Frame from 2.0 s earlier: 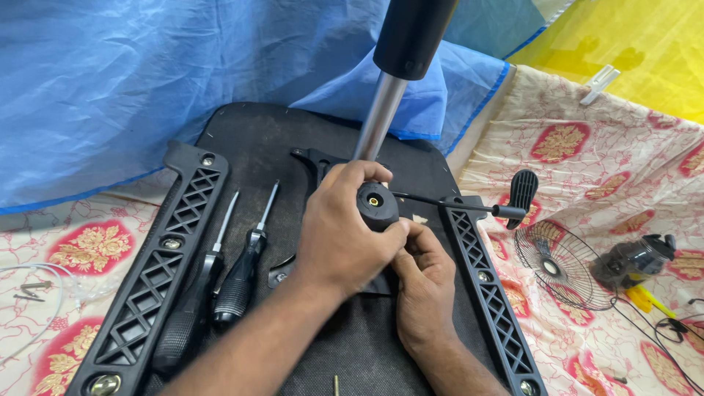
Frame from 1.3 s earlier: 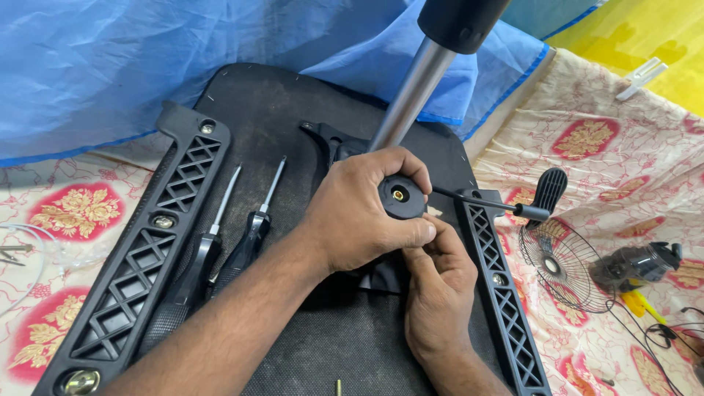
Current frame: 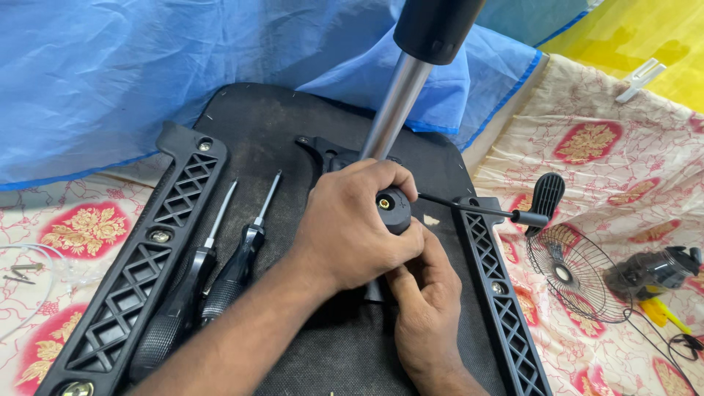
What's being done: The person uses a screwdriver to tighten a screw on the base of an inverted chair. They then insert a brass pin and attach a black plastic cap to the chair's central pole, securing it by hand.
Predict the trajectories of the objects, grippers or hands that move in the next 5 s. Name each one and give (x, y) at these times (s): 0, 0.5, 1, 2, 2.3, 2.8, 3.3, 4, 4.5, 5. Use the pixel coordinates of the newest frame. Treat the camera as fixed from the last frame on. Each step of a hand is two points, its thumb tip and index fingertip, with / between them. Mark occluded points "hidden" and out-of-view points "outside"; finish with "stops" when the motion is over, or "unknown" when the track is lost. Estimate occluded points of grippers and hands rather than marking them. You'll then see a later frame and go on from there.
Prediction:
black round plastic knob cap: (391, 210) (397, 216) (394, 218) (394, 210) (390, 213) (391, 222) (394, 210) (401, 220) (384, 225) (387, 220)
left hand: (415, 230)/(403, 201) (441, 234)/(409, 195) (418, 245)/(413, 216) (418, 221)/(410, 209) (430, 232)/(399, 176) (429, 257)/(330, 182) (386, 150)/(392, 158) (378, 173)/(397, 175) (389, 173)/(402, 185) (382, 190)/(359, 165)
right hand: (391, 263)/(394, 227) (368, 271)/(389, 217) (358, 274)/(406, 223) (456, 10)/(420, 45) (442, 99)/(439, 76) (420, 129)/(347, 184) (414, 131)/(360, 170) (411, 137)/(360, 183) (420, 171)/(367, 186) (378, 164)/(341, 202)

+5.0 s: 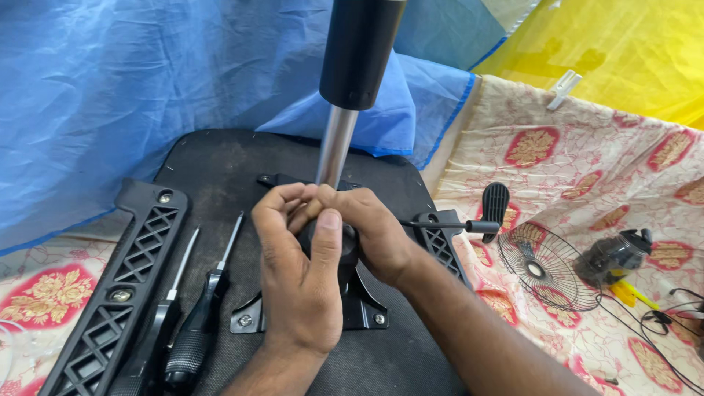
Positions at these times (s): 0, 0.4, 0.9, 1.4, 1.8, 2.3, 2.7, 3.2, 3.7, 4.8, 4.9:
black round plastic knob cap: (341, 242) (325, 230) (335, 232) (338, 232) (338, 236) (334, 237) (337, 235) (344, 245) (353, 239) (347, 237) (349, 235)
left hand: (329, 217)/(311, 194) (338, 202)/(325, 190) (327, 207)/(344, 197) (323, 205)/(301, 182) (318, 211)/(335, 189) (306, 203)/(339, 192) (303, 204)/(321, 188) (328, 213)/(360, 204) (330, 210)/(342, 202) (320, 208)/(334, 192) (321, 202)/(333, 191)
right hand: (327, 191)/(299, 229) (337, 176)/(320, 219) (359, 188)/(321, 201) (314, 198)/(294, 224) (338, 197)/(331, 207) (336, 202)/(319, 220) (323, 192)/(311, 214) (359, 208)/(338, 222) (337, 204)/(316, 221) (332, 193)/(320, 219) (330, 193)/(319, 220)

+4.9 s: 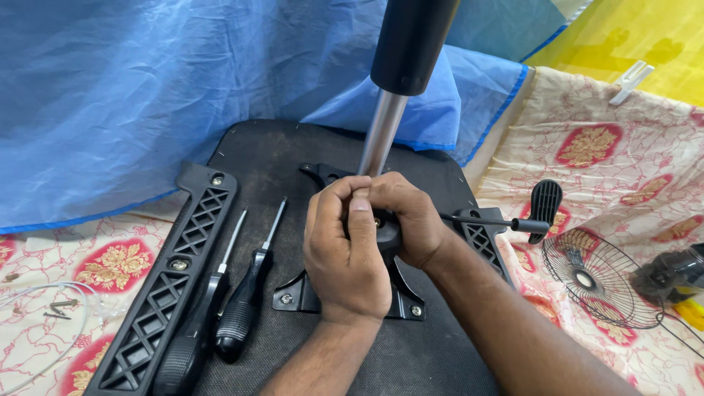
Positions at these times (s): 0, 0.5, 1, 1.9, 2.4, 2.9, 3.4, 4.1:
black round plastic knob cap: (384, 231) (393, 237) (386, 238) (389, 251) (387, 232) (397, 240) (395, 238) (396, 250)
left hand: (360, 197)/(371, 188) (371, 211)/(394, 196) (366, 210)/(381, 196) (373, 222)/(393, 207) (371, 209)/(373, 197) (379, 218)/(398, 201) (380, 213)/(376, 197) (381, 220)/(397, 209)
right hand: (367, 191)/(356, 216) (389, 204)/(369, 214) (376, 200)/(357, 221) (394, 219)/(370, 220) (375, 199)/(356, 212) (403, 206)/(379, 206) (374, 198)/(354, 217) (395, 215)/(374, 223)

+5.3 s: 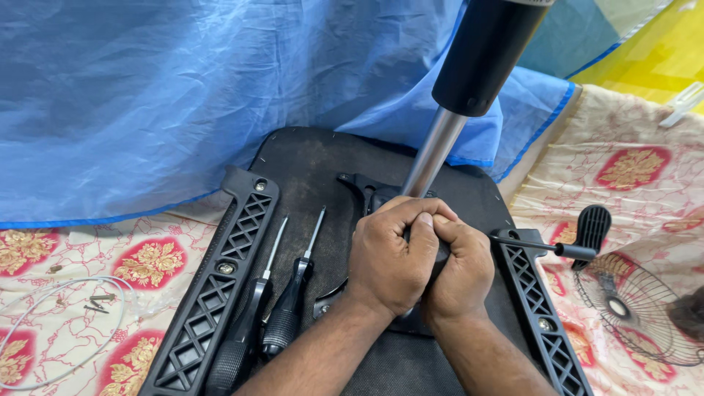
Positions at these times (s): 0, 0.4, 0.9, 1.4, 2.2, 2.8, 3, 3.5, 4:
black round plastic knob cap: (437, 253) (423, 242) (440, 248) (433, 249) (419, 248) (430, 252) (432, 251) (432, 256) (432, 247)
left hand: (426, 217)/(448, 219) (429, 215)/(426, 210) (424, 210)/(440, 210) (418, 207)/(437, 213) (402, 206)/(427, 209) (410, 215)/(412, 210) (403, 216)/(417, 207) (411, 210)/(431, 211) (418, 204)/(431, 206)
right hand: (444, 218)/(421, 219) (427, 208)/(404, 218) (441, 212)/(422, 212) (439, 212)/(417, 211) (425, 212)/(400, 208) (412, 213)/(396, 230) (416, 217)/(401, 229) (425, 216)/(401, 217) (425, 213)/(410, 229)

